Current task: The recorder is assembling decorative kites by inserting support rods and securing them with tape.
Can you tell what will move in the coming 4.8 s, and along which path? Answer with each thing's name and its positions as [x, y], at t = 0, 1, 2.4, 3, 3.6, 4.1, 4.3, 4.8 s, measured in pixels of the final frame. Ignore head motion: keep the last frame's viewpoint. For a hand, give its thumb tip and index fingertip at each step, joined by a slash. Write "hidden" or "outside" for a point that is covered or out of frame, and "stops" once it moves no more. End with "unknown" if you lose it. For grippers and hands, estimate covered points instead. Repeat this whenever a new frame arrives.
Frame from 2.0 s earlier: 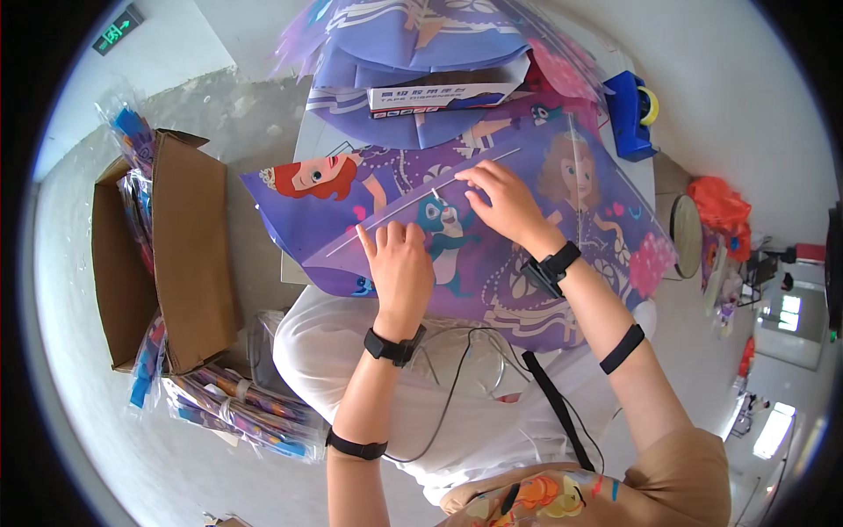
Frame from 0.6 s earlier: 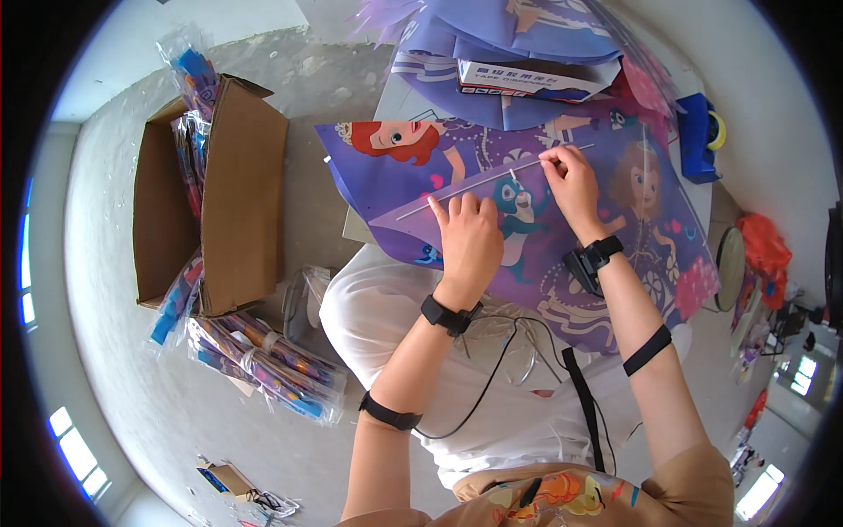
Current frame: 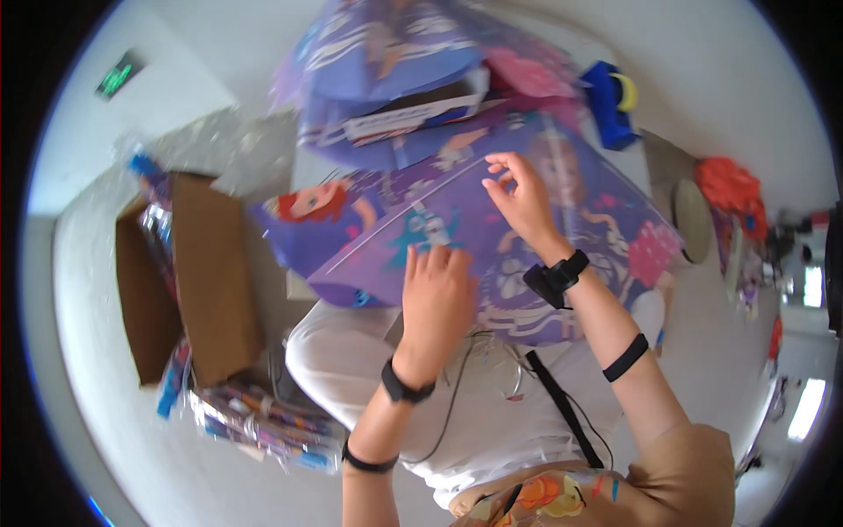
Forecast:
long clear tape strip: hidden [622, 107] [643, 225] [444, 267] [397, 215] stops
left hand: [472, 279]/[472, 262] [609, 187]/[602, 184] [621, 139]/[614, 140] [288, 348]/[273, 328] [314, 279]/[319, 282] [316, 279]/[321, 285] stops
right hand: [495, 178]/[499, 158] [624, 107]/[616, 114] [651, 304]/[649, 306] [575, 217]/[571, 211] [498, 154]/[498, 158] [491, 156]/[495, 148] stops

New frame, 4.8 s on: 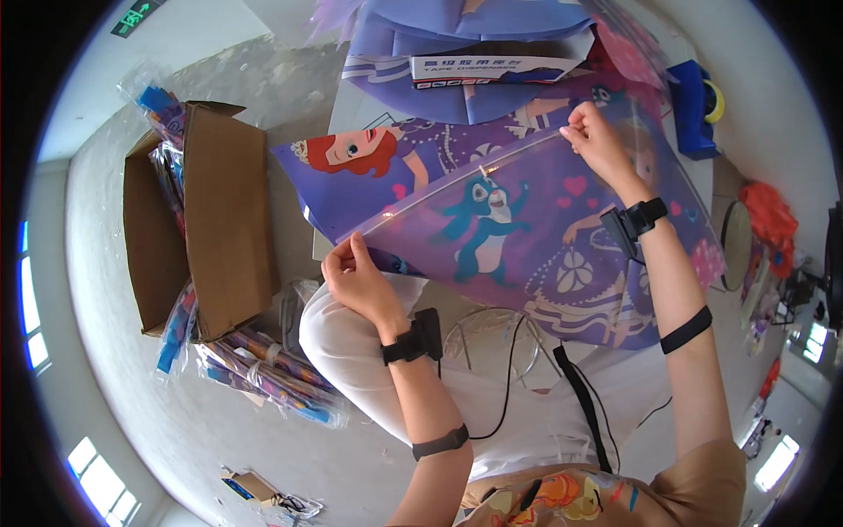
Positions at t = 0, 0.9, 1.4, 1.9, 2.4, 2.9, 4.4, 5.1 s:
left hand: [354, 234]/[356, 244] [357, 233]/[356, 243] [361, 231]/[352, 239] [353, 236]/[338, 234] [502, 212]/[469, 168] [411, 240]/[350, 223] [518, 188]/[528, 160] [518, 187]/[527, 158]
right hand: [563, 127]/[575, 121] [557, 126]/[573, 119] [561, 126]/[578, 118] [575, 123]/[591, 120] [515, 133]/[487, 134] [578, 110]/[564, 105] [711, 132]/[706, 137] [706, 157]/[699, 158]

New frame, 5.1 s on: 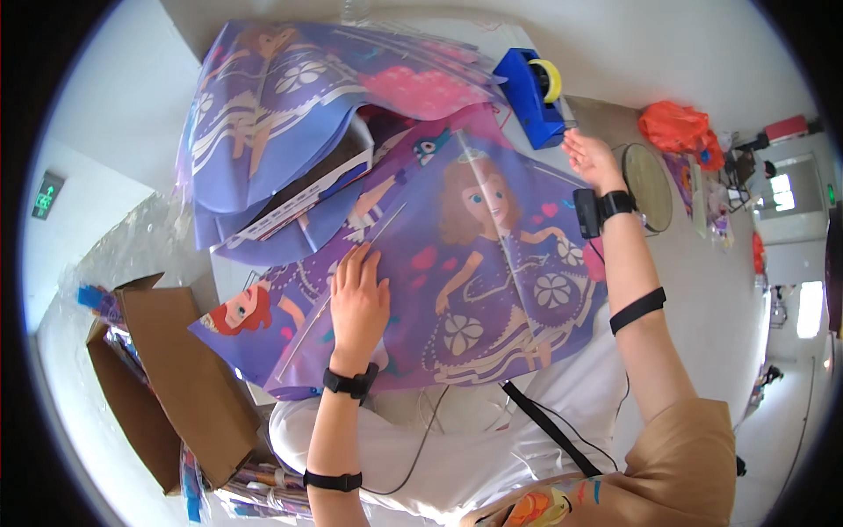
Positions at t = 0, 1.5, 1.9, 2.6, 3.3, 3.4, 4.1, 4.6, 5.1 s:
short clear tape strip: [568, 119] [404, 194] [403, 197] [412, 199] hidden hidden hidden hidden hidden
short clear tape strip: hidden hidden hidden hidden hidden hidden [568, 99] [567, 123] [373, 263]
left hand: [383, 281]/[378, 254] [388, 278]/[383, 250] [388, 278]/[383, 250] [388, 278]/[383, 249] [384, 273]/[382, 245] [386, 273]/[386, 245] [377, 278]/[386, 260] [365, 282]/[371, 265] [309, 279]/[302, 263]
right hand: [568, 134]/[564, 139] [410, 196]/[403, 184] [408, 198]/[402, 184] [420, 173]/[428, 165] [457, 176]/[456, 165] [528, 141]/[530, 134] [567, 100]/[567, 106] [569, 137]/[567, 141] [385, 266]/[386, 263]

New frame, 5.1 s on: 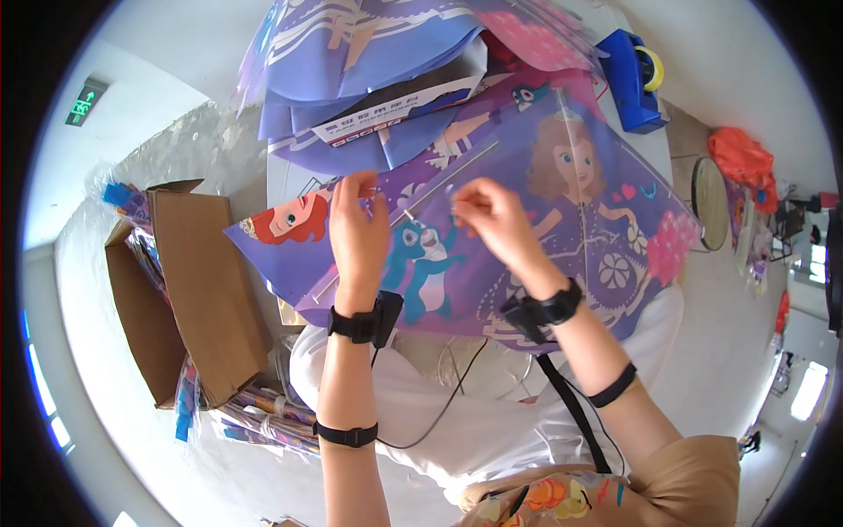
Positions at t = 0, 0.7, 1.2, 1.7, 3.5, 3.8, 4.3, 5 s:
short clear tape strip: hidden hidden hidden hidden [422, 239] [369, 234] [377, 234] [382, 234]
left hand: [377, 195]/[373, 176] [416, 202]/[423, 178] [421, 212]/[438, 182] [459, 243]/[440, 189] [340, 219]/[335, 206] [344, 220]/[343, 211] [355, 223]/[355, 222] [377, 225]/[359, 220]
right hand: [463, 199]/[465, 197] [449, 189]/[464, 177] [486, 194]/[483, 198] [681, 118]/[677, 116] [442, 227]/[445, 219] [386, 244]/[400, 224] [394, 236]/[410, 224] [392, 237]/[409, 225]

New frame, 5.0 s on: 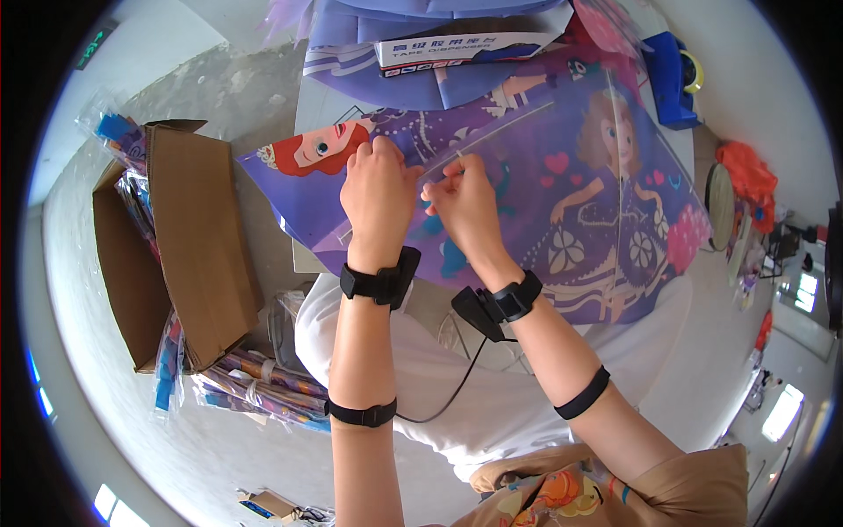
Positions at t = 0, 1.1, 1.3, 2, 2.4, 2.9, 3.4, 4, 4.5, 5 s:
purple princess kite with rods: [593, 204] [593, 204] [593, 204] [593, 204] [593, 204] [591, 204] [715, 233] outside outside outside
left hand: [413, 170]/[395, 162] [418, 195]/[405, 172] [426, 220]/[402, 183] [390, 246]/[333, 228] [459, 294]/[444, 282] [485, 255]/[484, 261] [759, 343]/[796, 282] outside outside outside
right hand: [429, 184]/[448, 175] [539, 218]/[543, 217] [503, 174]/[506, 163] [493, 142]/[491, 131] [634, 289]/[632, 283] [655, 296]/[647, 288] [688, 328]/[702, 314] outside/[558, 10] outside outside

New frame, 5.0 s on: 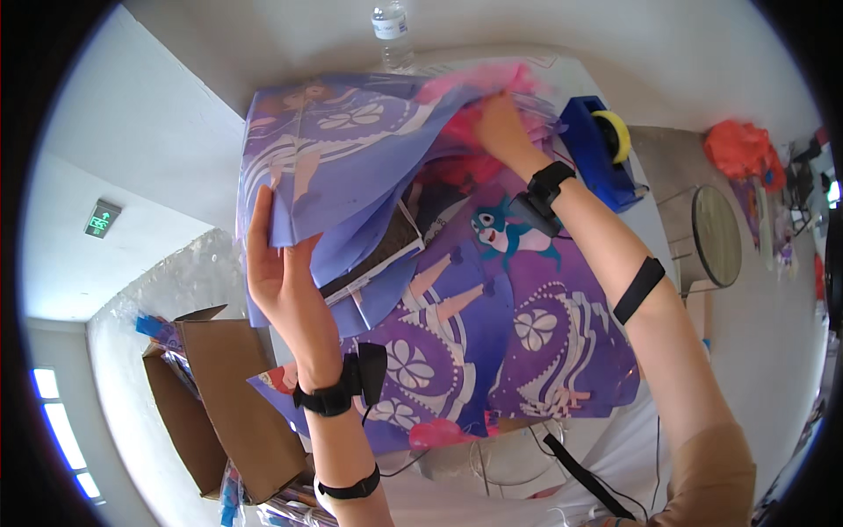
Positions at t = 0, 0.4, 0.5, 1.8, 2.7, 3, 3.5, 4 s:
purple princess kite with rods: [329, 132] [325, 134] [323, 135] [342, 150] [304, 186] stops
purple princess kite sheet: [415, 349] [415, 349] [415, 349] [415, 349] [408, 339] [463, 329] [523, 302] [530, 290]
left hand: [296, 231]/[268, 188] [285, 240]/[277, 208] [285, 238]/[280, 206] [344, 257]/[327, 211] [456, 438]/[444, 411] [429, 460]/[403, 451] [462, 395]/[448, 387] [532, 454]/[524, 442]
right hand: [466, 119]/[467, 100] [449, 94]/[440, 84] [448, 96]/[439, 86] [505, 134]/[497, 117] [479, 437]/[483, 427] [561, 383]/[552, 387] [610, 367]/[612, 357] [614, 362]/[614, 358]

